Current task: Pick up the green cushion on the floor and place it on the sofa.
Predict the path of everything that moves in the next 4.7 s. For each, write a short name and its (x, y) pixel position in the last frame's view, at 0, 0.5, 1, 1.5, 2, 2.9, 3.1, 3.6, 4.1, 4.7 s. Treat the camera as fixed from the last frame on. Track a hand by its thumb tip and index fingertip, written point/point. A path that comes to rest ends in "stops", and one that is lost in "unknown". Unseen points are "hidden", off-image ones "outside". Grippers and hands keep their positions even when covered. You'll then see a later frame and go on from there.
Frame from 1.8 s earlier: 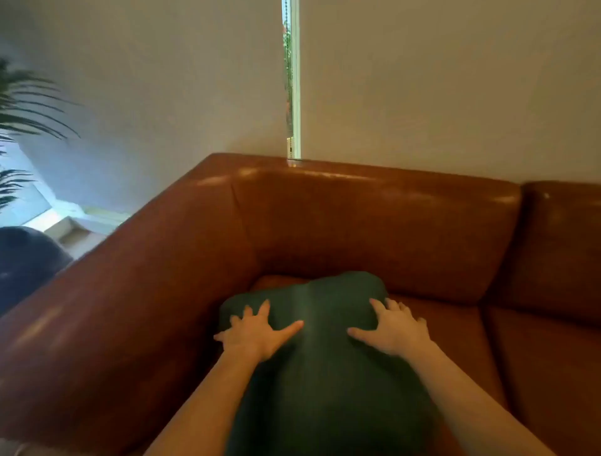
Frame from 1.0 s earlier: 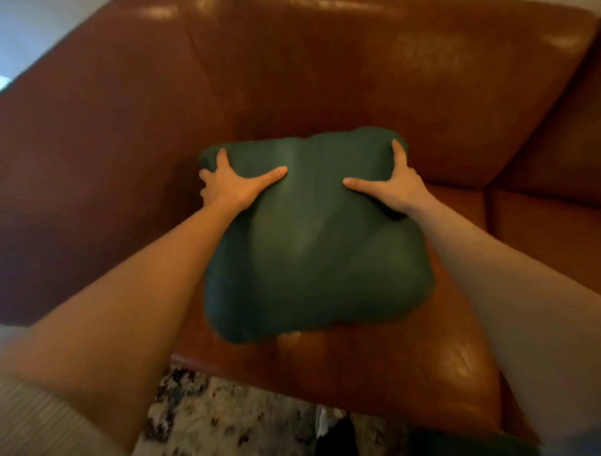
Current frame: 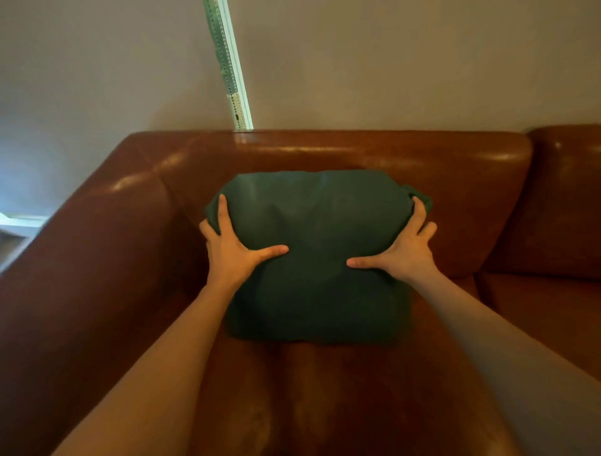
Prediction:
green cushion: (317, 254) (322, 264) (322, 266) (323, 268) (286, 266) stops
left hand: (288, 247)/(223, 194) (293, 252)/(232, 195) (296, 252)/(234, 195) (295, 257)/(235, 196) (309, 295)/(298, 210) outside outside outside outside unknown
right hand: (349, 260)/(415, 195) (353, 267)/(424, 209) (356, 265)/(426, 207) (355, 267)/(416, 198) (356, 272)/(357, 221) outside outside outside outside unknown

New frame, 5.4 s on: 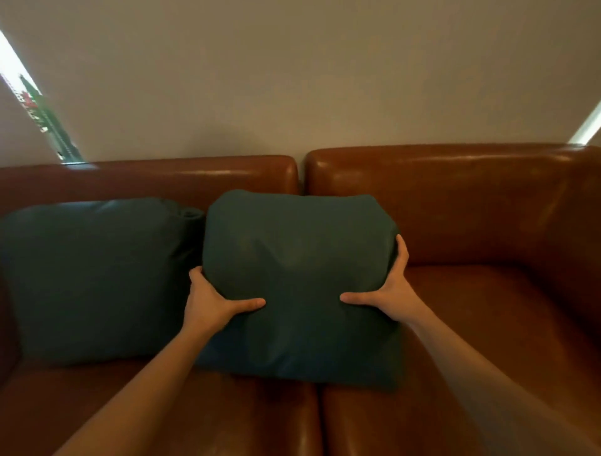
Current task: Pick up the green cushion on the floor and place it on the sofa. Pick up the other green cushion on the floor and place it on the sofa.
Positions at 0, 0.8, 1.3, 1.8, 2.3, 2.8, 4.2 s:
green cushion: (300, 287) (299, 263) (307, 264) stops
left hand: (262, 301)/(206, 262) (274, 294)/(219, 261) (289, 296)/(229, 262) (305, 268)/(267, 221) (458, 288)/(433, 224) outside outside
right hand: (343, 298)/(398, 232) (337, 282)/(372, 224) (349, 282)/(383, 223) (331, 272)/(354, 214) (465, 299)/(487, 250) outside outside

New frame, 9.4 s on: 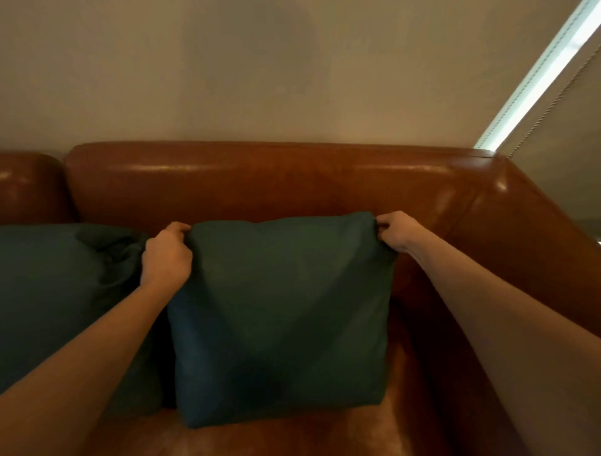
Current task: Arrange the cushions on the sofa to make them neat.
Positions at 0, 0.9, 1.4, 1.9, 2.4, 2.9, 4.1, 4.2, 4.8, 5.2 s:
left hand: (174, 238)/(184, 224) (179, 245)/(185, 233) (302, 256)/(280, 223) (341, 280)/(310, 216) (395, 240)/(373, 206) (380, 241)/(360, 213) (164, 251)/(174, 248) (177, 245)/(189, 242) (177, 262)/(188, 262) (154, 217)/(151, 215)
right hand: (385, 231)/(372, 226) (412, 226)/(403, 222) (398, 224)/(400, 223) (397, 223)/(395, 220) (404, 222)/(401, 223) (398, 222)/(396, 217) (176, 250)/(200, 213) (184, 252)/(209, 214) (182, 261)/(209, 223) (195, 250)/(218, 213)

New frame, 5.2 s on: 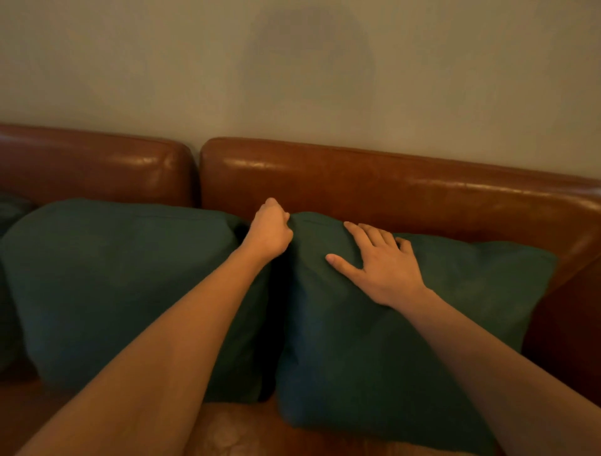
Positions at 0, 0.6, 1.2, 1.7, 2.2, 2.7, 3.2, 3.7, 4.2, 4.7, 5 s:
green cushion: (404, 331) (407, 331) (407, 333) (406, 332) (406, 334) (406, 329) (390, 330) (390, 329) (400, 326) stops
left hand: (282, 214)/(277, 211) (313, 226)/(297, 218) (297, 210)/(288, 211) (295, 218)/(284, 211) (297, 277)/(279, 252) (283, 413)/(283, 394) (296, 398)/(299, 384) (291, 407)/(292, 400) (274, 397)/(272, 391) (275, 411)/(270, 402) (260, 417)/(258, 402)
right hand: (330, 253)/(345, 218) (340, 254)/(353, 215) (335, 253)/(348, 214) (314, 266)/(321, 220) (306, 295)/(312, 243) (295, 370)/(303, 302) (306, 438)/(297, 371) (312, 423)/(299, 363) (309, 426)/(300, 363) (311, 430)/(303, 364) (315, 424)/(304, 361)

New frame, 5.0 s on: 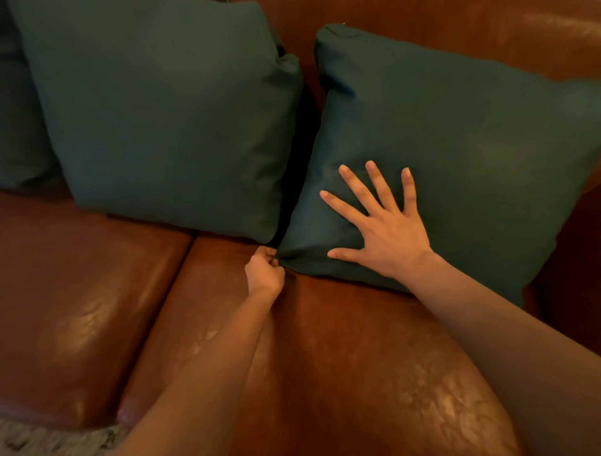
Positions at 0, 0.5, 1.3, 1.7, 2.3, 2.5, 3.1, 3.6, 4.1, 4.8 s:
green cushion: (439, 169) (441, 173) (440, 182) (457, 174) (457, 174) (465, 169) (454, 164) (461, 167) (454, 163) (456, 165)
left hand: (273, 263)/(271, 252) (290, 273)/(279, 269) (282, 271)/(273, 251) (435, 190)/(428, 147) (532, 301)/(590, 235) (545, 314)/(598, 255) (536, 308)/(562, 254) (543, 303)/(561, 246) (539, 298)/(563, 245) (531, 292)/(561, 243)
right hand: (329, 249)/(327, 184) (331, 251)/(330, 186) (332, 258)/(329, 191) (401, 245)/(427, 177) (519, 325)/(540, 301) (500, 318)/(493, 305) (484, 293)/(475, 283) (505, 308)/(505, 296) (509, 300)/(495, 291) (506, 306)/(518, 310)

